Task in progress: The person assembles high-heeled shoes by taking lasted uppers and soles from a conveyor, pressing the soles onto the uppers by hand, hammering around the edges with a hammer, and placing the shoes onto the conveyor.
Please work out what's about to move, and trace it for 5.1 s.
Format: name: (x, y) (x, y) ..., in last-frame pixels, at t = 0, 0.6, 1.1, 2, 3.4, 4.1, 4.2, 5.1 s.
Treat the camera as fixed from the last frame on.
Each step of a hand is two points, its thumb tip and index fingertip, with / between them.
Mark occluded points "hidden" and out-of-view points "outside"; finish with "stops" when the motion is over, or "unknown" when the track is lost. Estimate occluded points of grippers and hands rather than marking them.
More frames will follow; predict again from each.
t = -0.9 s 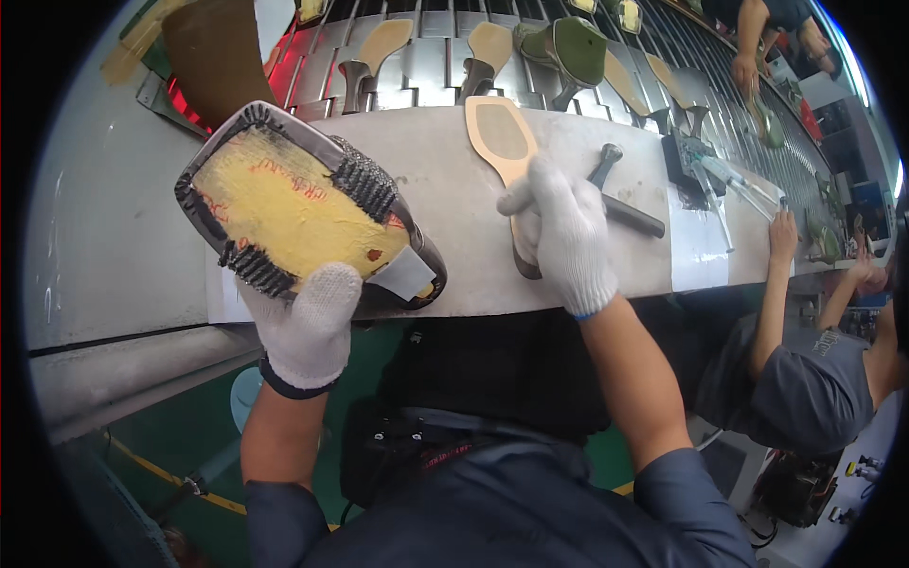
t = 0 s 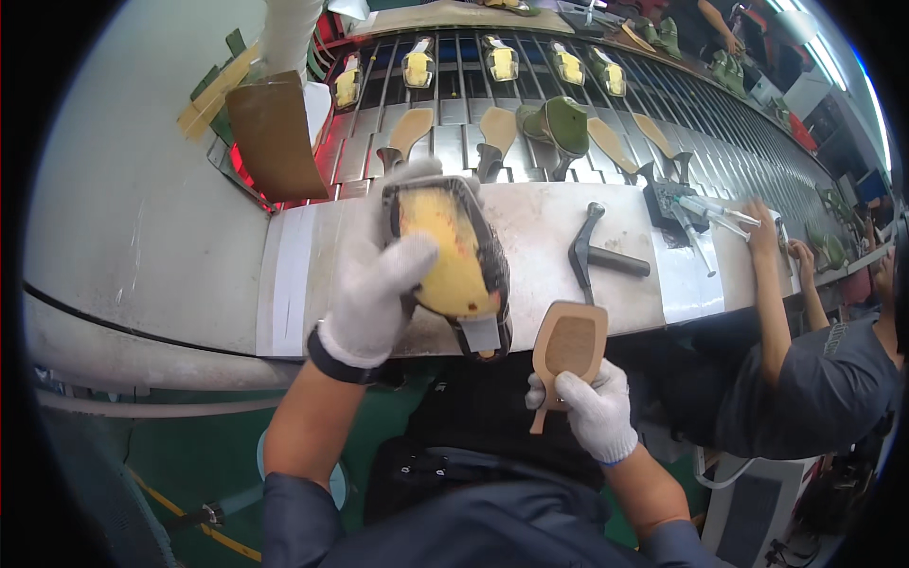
shoe upper on green last: (449, 264) (438, 282) (450, 281) (422, 227) (388, 314) (455, 288) (456, 291) (462, 281)
tan high-heel sole: (565, 362) (473, 357) (480, 349) (463, 324) (361, 374) (442, 358) (447, 354) hidden
left hand: (438, 231)/(433, 160) (440, 356)/(462, 240) (485, 381)/(467, 239) (368, 168)/(451, 196) (310, 290)/(343, 270) (418, 354)/(419, 318) (424, 352)/(428, 315) (451, 320)/(438, 309)
right hand: (560, 370)/(545, 358) (487, 381)/(465, 379) (488, 382)/(462, 372) (476, 331)/(448, 359) (386, 414)/(393, 387) (475, 356)/(478, 341) (483, 351)/(477, 330) (498, 337)/(497, 320)

